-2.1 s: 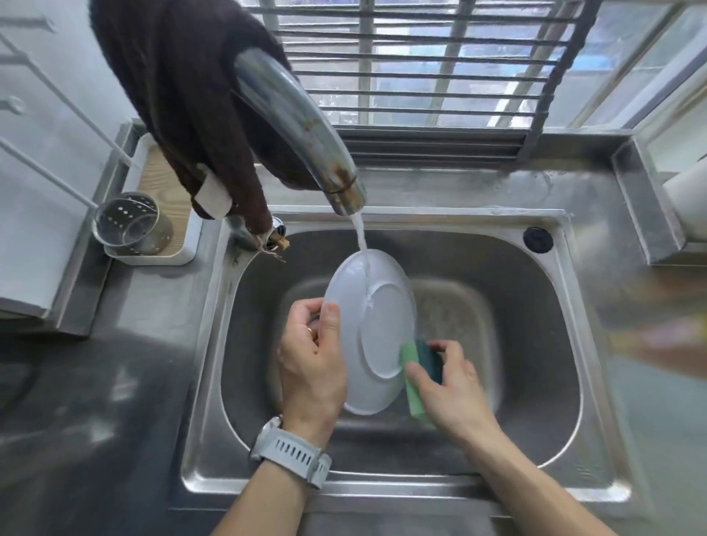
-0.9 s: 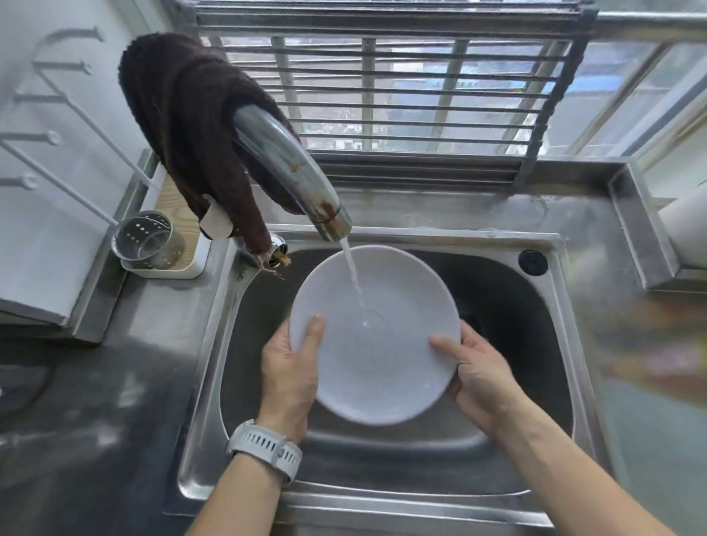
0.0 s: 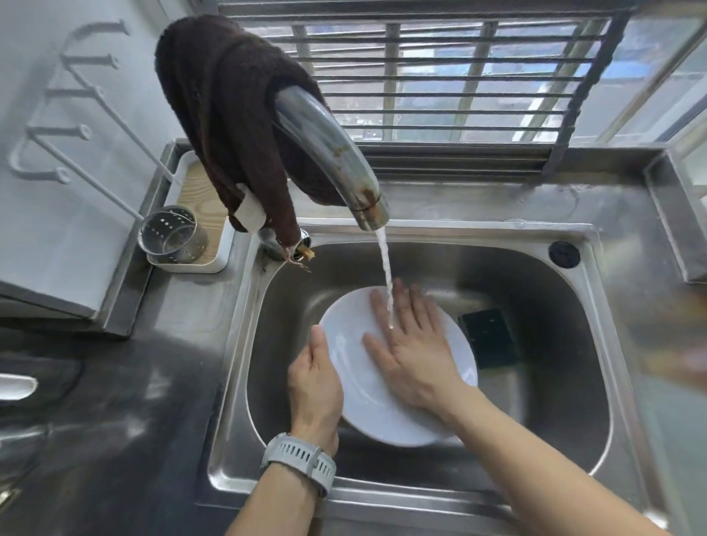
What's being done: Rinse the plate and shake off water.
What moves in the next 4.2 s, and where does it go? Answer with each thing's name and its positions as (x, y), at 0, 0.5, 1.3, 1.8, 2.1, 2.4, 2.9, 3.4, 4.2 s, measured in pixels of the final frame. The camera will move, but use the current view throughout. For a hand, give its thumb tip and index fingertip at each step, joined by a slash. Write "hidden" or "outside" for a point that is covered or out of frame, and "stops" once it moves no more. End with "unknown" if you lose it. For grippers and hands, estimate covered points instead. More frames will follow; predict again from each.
white plate: (397, 367) (387, 348) (397, 333) (441, 337) (403, 341) (367, 350) (403, 305) (376, 360) (376, 365)
left hand: (313, 323)/(341, 332) (310, 316)/(326, 312) (333, 301)/(346, 315) (366, 286)/(374, 320) (376, 317)/(353, 307) (299, 312)/(297, 326) (339, 302)/(336, 296) (301, 330)/(292, 333) (422, 352)/(423, 307)
right hand: (370, 334)/(375, 288) (371, 332)/(368, 285) (397, 358)/(399, 306) (495, 308)/(490, 312) (452, 312)/(446, 322) (410, 312)/(411, 325) (463, 297)/(452, 300) (419, 317)/(419, 331) (435, 318)/(423, 343)

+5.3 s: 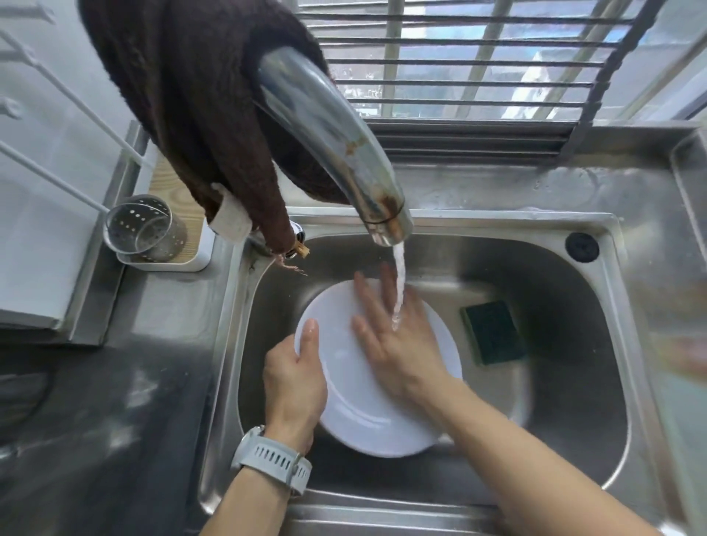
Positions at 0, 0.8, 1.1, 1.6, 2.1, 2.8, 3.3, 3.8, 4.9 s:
white plate: (378, 368) (396, 351) (415, 328) (375, 362) (414, 336) (396, 341) (433, 362) outside hidden
left hand: (308, 317)/(324, 354) (349, 330)/(324, 312) (370, 316)/(367, 311) (325, 310)/(338, 363) (311, 322)/(365, 370) (318, 340)/(320, 332) (338, 353)/(328, 355) (362, 437)/(346, 453) unknown
right hand: (360, 315)/(366, 270) (437, 312)/(428, 308) (473, 297)/(456, 289) (419, 333)/(411, 347) (487, 310)/(479, 307) (471, 331)/(462, 313) (507, 350)/(512, 348) outside unknown

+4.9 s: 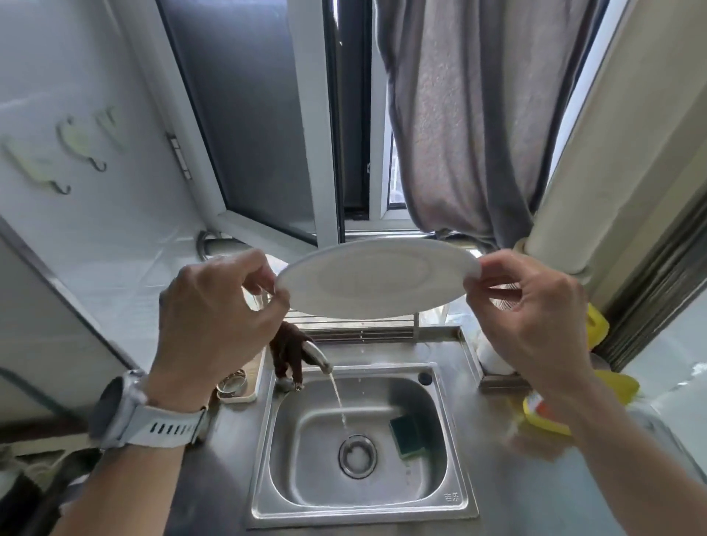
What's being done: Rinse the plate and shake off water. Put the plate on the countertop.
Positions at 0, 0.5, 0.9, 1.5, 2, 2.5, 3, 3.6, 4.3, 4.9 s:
white plate: (378, 279) (370, 414) (370, 428) (382, 413) (376, 439) (411, 426) (533, 496) (530, 479) stops
yellow detergent pump bottle: (580, 400) (580, 400) (580, 400) (580, 400) (580, 400) (580, 400) (580, 400) (580, 400) (554, 383) (460, 322)
left hand: (287, 286)/(271, 290) (308, 437)/(303, 440) (302, 463)/(295, 452) (315, 428)/(312, 430) (315, 472)/(311, 463) (360, 415)/(352, 420) (479, 473)/(475, 467) (551, 409)/(541, 386) (572, 377)/(565, 359) (459, 334)/(458, 320)
right hand: (468, 271)/(471, 274) (433, 425)/(434, 427) (430, 434)/(431, 439) (447, 416)/(443, 411) (437, 439)/(432, 442) (465, 433)/(470, 440) (580, 486)/(582, 478) (597, 421)/(600, 402) (581, 381)/(583, 374) (474, 311)/(479, 312)

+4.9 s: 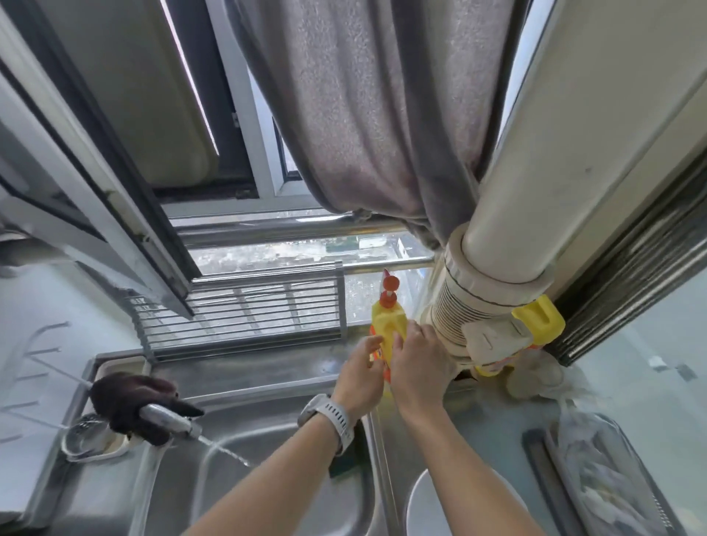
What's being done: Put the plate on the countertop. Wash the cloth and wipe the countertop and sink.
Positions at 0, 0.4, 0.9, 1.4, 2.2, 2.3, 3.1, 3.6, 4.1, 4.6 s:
green sponge: (345, 462) (345, 462) (345, 462) (323, 436) (334, 356) (335, 356) (345, 354) stops
dark brown cloth: (133, 403) (133, 403) (133, 403) (133, 403) (133, 403) (133, 403) (133, 403) (100, 419) (229, 477) (234, 459)
left hand: (381, 358)/(382, 335) (381, 356)/(385, 338) (305, 462)/(312, 454) (285, 495)/(292, 487) (295, 484)/(301, 478) (297, 481)/(302, 476) (133, 442)/(165, 442) (11, 460)/(27, 457) (185, 492)/(185, 487) (221, 452)/(227, 448)
right hand: (398, 331)/(406, 328) (395, 335)/(410, 325) (320, 446)/(335, 432) (317, 450)/(327, 422) (343, 366)/(329, 352) (341, 366)/(328, 349) (193, 366)/(194, 396) (147, 375)/(159, 361) (263, 441)/(272, 426) (251, 430)/(250, 418)

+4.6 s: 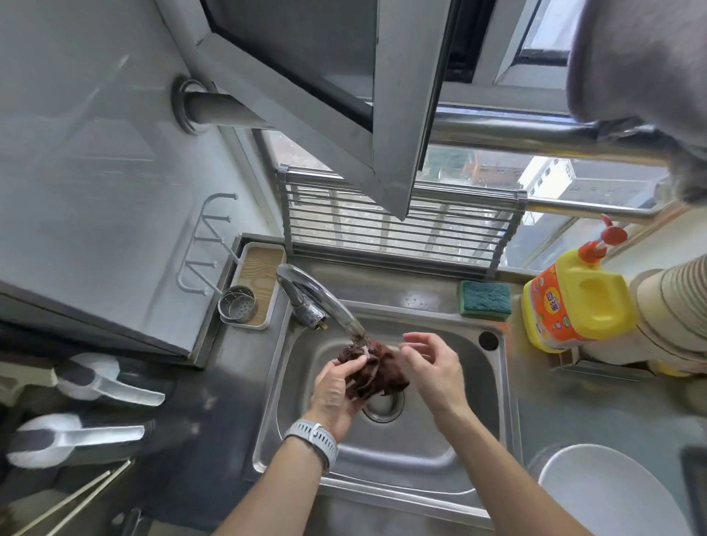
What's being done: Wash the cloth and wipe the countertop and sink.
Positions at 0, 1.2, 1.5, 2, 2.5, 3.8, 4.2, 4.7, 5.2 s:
dark brown cloth: (373, 370) (373, 372) (361, 370) (373, 374) (370, 369) (383, 388) (394, 398) (473, 413) (545, 373)
left hand: (369, 362)/(365, 358) (363, 349)/(372, 343) (356, 348)/(362, 345) (367, 372)/(365, 371) (380, 397)/(376, 392) (389, 411)/(383, 410) (409, 412)/(394, 415) (454, 404)/(437, 394) (522, 372)/(516, 352)
right hand: (403, 351)/(403, 339) (362, 364)/(330, 385) (351, 385)/(338, 393) (375, 375)/(375, 370) (377, 367)/(385, 371) (397, 408)/(405, 396) (394, 394)/(407, 394) (488, 399)/(487, 400) (584, 378)/(598, 384)

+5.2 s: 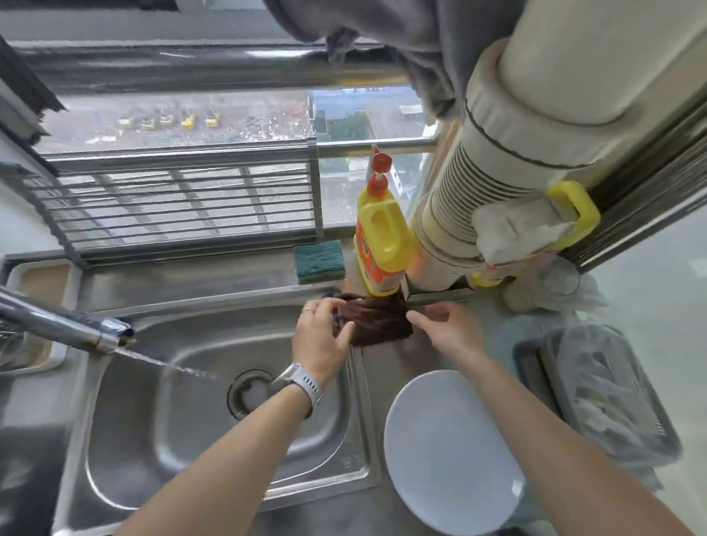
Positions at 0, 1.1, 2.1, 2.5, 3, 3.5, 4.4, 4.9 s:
white plate: (455, 453) (532, 376) (620, 425) (642, 439) (678, 447) outside (688, 445) (576, 420)
dark brown cloth: (373, 318) (380, 332) (457, 388) (442, 363) (449, 329) (522, 440) (447, 359) (424, 408)
left hand: (351, 324)/(343, 305) (399, 356)/(406, 327) (479, 416)/(496, 395) (490, 395)/(492, 363) (485, 341)/(494, 317) (528, 468)/(559, 432) (450, 367)/(473, 337) (418, 435)/(450, 400)
right hand: (405, 312)/(425, 313) (564, 363)/(561, 344) (655, 408)/(651, 390) (677, 415)/(680, 389) outside outside outside (651, 414)/(656, 385)

